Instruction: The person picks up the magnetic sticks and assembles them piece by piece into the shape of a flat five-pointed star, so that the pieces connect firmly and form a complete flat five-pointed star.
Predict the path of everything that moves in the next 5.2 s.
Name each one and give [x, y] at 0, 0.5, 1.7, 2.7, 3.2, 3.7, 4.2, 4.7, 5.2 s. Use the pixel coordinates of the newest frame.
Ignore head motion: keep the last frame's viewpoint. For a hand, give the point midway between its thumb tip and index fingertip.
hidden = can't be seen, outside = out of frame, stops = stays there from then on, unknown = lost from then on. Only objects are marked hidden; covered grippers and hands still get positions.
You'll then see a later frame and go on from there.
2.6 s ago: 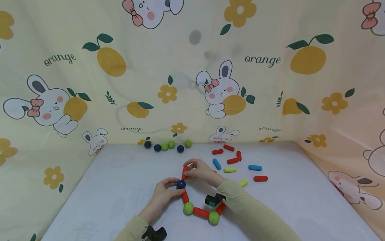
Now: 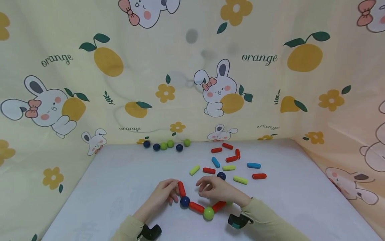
red stick and ball magnetic frame: [217, 208] [214, 209] [215, 209] [215, 209] [215, 210] [220, 206] [220, 208] [210, 215] [208, 216]
dark blue magnetic ball: [156, 147] [156, 147] [156, 147] [170, 170] [179, 179] [180, 180] [180, 180] [180, 174] [180, 174]
left hand: [183, 182] [181, 177] [161, 146] [173, 166] [182, 174] [186, 180] [186, 181] [183, 178] [183, 177]
right hand: [202, 189] [189, 196] [189, 198] [190, 197] [189, 197] [200, 184] [222, 178] [227, 189] [220, 173]

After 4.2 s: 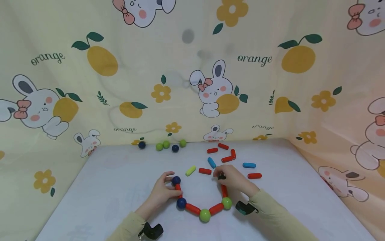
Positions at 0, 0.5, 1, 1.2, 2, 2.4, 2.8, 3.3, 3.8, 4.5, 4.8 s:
red stick and ball magnetic frame: [216, 209] [206, 216] stops
dark blue magnetic ball: [176, 181] [176, 175] [176, 175] [176, 175] [180, 176] [183, 178] [184, 179] [184, 179] [190, 177] [195, 180] [195, 180]
red magnetic stick: [205, 171] [205, 171] [205, 171] [205, 171] [197, 175] [192, 179] [195, 181] [195, 180] [201, 181] [205, 185] [205, 184]
left hand: [182, 182] [179, 179] [179, 178] [180, 178] [181, 179] [186, 178] [189, 177] [189, 177] [195, 176] [193, 177] [187, 189]
right hand: [218, 179] [223, 189] [216, 173] [211, 168] [201, 175] [196, 177] [202, 175] [227, 189] [218, 187] stops

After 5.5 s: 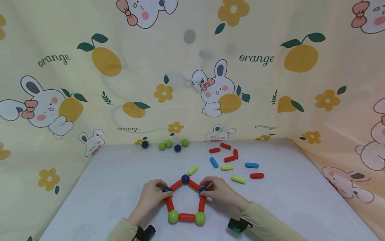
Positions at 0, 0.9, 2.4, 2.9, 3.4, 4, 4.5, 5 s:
red stick and ball magnetic frame: [187, 218] [180, 201] [187, 192] [186, 188] stops
dark blue magnetic ball: [185, 179] [177, 167] [182, 161] stops
red magnetic stick: [194, 185] [185, 172] [190, 165] stops
yellow-green magnetic stick: [193, 170] [194, 168] [202, 166] [206, 166] stops
yellow-green magnetic stick: [238, 179] [238, 179] [238, 179] [238, 179] [238, 179] [238, 179] [237, 180] [230, 179]
left hand: [175, 190] [169, 180] [172, 172] [172, 170] stops
right hand: [203, 189] [197, 167] [205, 167] [210, 166] [209, 168] [230, 166] [240, 180] [232, 179]

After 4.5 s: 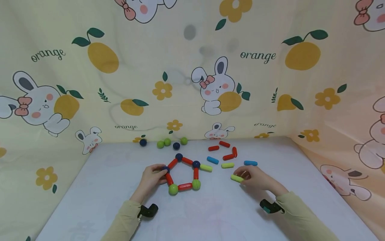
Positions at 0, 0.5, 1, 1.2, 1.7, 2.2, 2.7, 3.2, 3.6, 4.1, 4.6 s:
red stick and ball magnetic frame: [185, 187] [185, 187] [185, 188] [185, 187] [185, 187] [185, 187] [185, 188] [201, 188] [207, 178] [209, 176] [210, 176]
dark blue magnetic ball: [179, 157] [179, 157] [179, 157] [179, 157] [179, 158] [179, 158] [178, 158] [169, 174] [172, 185] [179, 195] [199, 212]
red magnetic stick: [187, 161] [188, 161] [187, 161] [187, 161] [187, 162] [187, 162] [187, 162] [179, 170] [178, 176] [181, 184] [193, 199]
yellow-green magnetic stick: [206, 168] [206, 168] [206, 168] [206, 168] [206, 168] [206, 168] [206, 168] [197, 162] [187, 160] [183, 164] [180, 181]
yellow-green magnetic stick: [237, 179] [229, 178] [211, 179] [207, 180] [205, 180] [203, 183] [207, 179] [206, 170] [200, 162] [195, 162] [190, 171]
left hand: [170, 168] [170, 168] [170, 168] [170, 168] [170, 168] [169, 166] [170, 162] [171, 169] [174, 179] [178, 186] [195, 199]
right hand: [240, 178] [231, 178] [213, 178] [210, 178] [208, 179] [207, 183] [198, 189] [209, 177] [213, 168] [219, 171] [221, 173]

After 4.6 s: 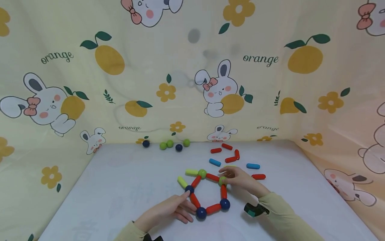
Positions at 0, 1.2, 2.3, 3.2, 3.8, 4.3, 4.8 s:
dark blue magnetic ball: [146, 143] [146, 143] [156, 148] [154, 148] [173, 167] [175, 177] [175, 177]
left hand: [197, 201] [150, 140] [160, 146] [163, 147] [177, 163] [179, 171] [179, 172]

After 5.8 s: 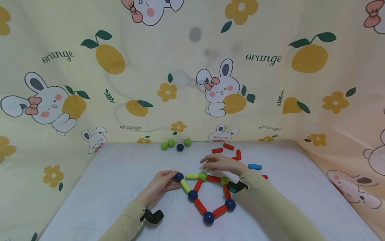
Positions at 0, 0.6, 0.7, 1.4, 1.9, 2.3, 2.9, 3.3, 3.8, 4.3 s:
red stick and ball magnetic frame: [213, 179] [207, 190] [207, 190] [207, 190] [208, 191] [207, 191] [199, 190] [195, 187] [193, 186] [192, 186]
dark blue magnetic ball: [209, 218] [209, 218] [209, 218] [208, 218] [209, 219] [206, 219] [176, 204] [172, 201] [170, 200] [169, 198]
red magnetic stick: [200, 207] [200, 207] [200, 207] [200, 207] [201, 207] [199, 206] [180, 191] [176, 189] stops
yellow-green magnetic stick: [186, 187] [186, 186] [186, 186] [187, 186] [187, 187] [188, 184] [187, 172] [184, 170] stops
yellow-green magnetic stick: [192, 176] [192, 176] [192, 176] [192, 177] [193, 177] [195, 176] [196, 170] [194, 168] stops
dark blue magnetic ball: [179, 177] [180, 177] [180, 177] [181, 177] [182, 177] [184, 175] [190, 163] [188, 161] stops
yellow-green magnetic stick: [231, 167] [231, 167] [231, 167] [231, 167] [231, 167] [231, 167] [231, 167] [231, 167] [231, 168] [223, 167]
left hand: [181, 172] [182, 173] [182, 173] [184, 173] [188, 184] [191, 182] [185, 176] [183, 174] stops
right hand: [206, 165] [194, 171] [194, 172] [195, 171] [204, 172] [206, 172] [207, 169] [226, 157] [234, 166] [225, 167]

